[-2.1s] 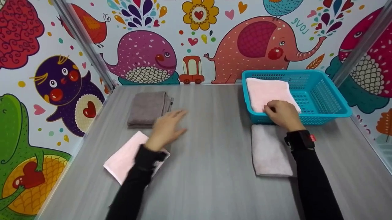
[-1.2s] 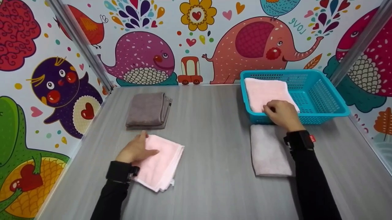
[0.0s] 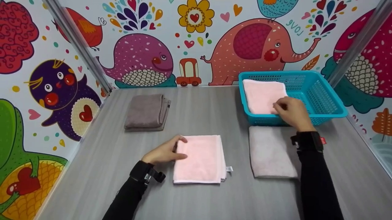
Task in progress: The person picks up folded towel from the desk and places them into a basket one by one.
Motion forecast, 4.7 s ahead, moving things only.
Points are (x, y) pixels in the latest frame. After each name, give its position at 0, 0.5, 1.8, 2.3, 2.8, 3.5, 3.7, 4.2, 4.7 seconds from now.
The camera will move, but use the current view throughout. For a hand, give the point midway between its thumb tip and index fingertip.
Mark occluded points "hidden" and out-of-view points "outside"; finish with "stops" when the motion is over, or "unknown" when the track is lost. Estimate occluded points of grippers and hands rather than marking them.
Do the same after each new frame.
turquoise plastic basket: (291, 98) (291, 98) (249, 98) (229, 100) (223, 100) (219, 101) stops
right hand: (273, 108) (339, 100) (291, 106) (269, 108) (264, 109) (263, 118) (256, 130) (216, 152) (213, 156)

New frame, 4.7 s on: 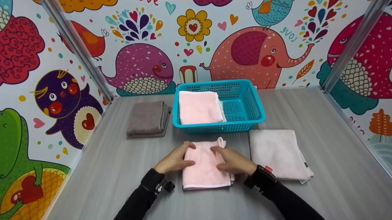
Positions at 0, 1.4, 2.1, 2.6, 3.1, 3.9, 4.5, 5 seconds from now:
pink folded towel: (206, 164) (234, 104) (237, 103) (235, 109) stops
left hand: (195, 158) (219, 104) (228, 110) (228, 111) (229, 120) (232, 117) (215, 121) (208, 127)
right hand: (214, 160) (243, 99) (244, 101) (243, 108) (244, 108) (239, 110) (240, 112) (250, 114)

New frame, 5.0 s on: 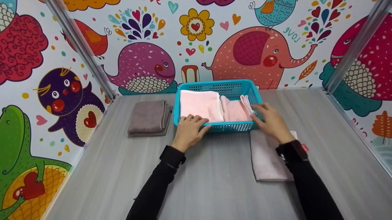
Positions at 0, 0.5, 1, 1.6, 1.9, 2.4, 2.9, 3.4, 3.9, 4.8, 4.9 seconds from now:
pale gray folded towel: (273, 157) (279, 155) (259, 158) (236, 159) (235, 159) (235, 160) (235, 160) (242, 152) (241, 113) (237, 104) (236, 104)
left hand: (209, 126) (209, 127) (209, 127) (209, 126) (207, 132) (220, 158) (223, 155) (227, 144) (220, 111) (228, 110) (227, 111)
right hand: (251, 114) (285, 138) (265, 144) (245, 142) (250, 141) (243, 146) (241, 146) (247, 137) (256, 101) (246, 101) (245, 103)

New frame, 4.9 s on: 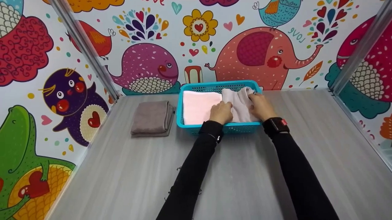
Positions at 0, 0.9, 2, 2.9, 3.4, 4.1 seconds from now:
dark gray-brown folded towel: (153, 119) (153, 119) (153, 119) (153, 119) (154, 118) (154, 151)
left hand: (230, 112) (234, 116) (234, 114) (179, 101) (153, 120) (152, 154)
right hand: (248, 104) (248, 107) (247, 109) (242, 118) stops

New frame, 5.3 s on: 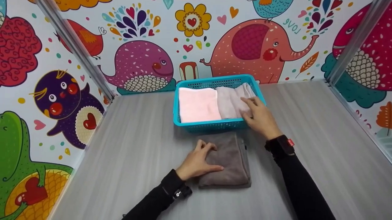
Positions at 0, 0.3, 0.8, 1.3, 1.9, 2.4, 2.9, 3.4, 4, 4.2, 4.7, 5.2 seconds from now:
dark gray-brown folded towel: (224, 160) (223, 160) (223, 161) (222, 161) (228, 151) (234, 106) (238, 92) (234, 99) stops
left hand: (219, 162) (210, 158) (206, 166) (206, 169) (210, 161) (217, 110) (226, 97) (227, 105) stops
right hand: (240, 109) (251, 114) (235, 158) (231, 156) (239, 144) (248, 102) (254, 89) (249, 96) (249, 101) stops

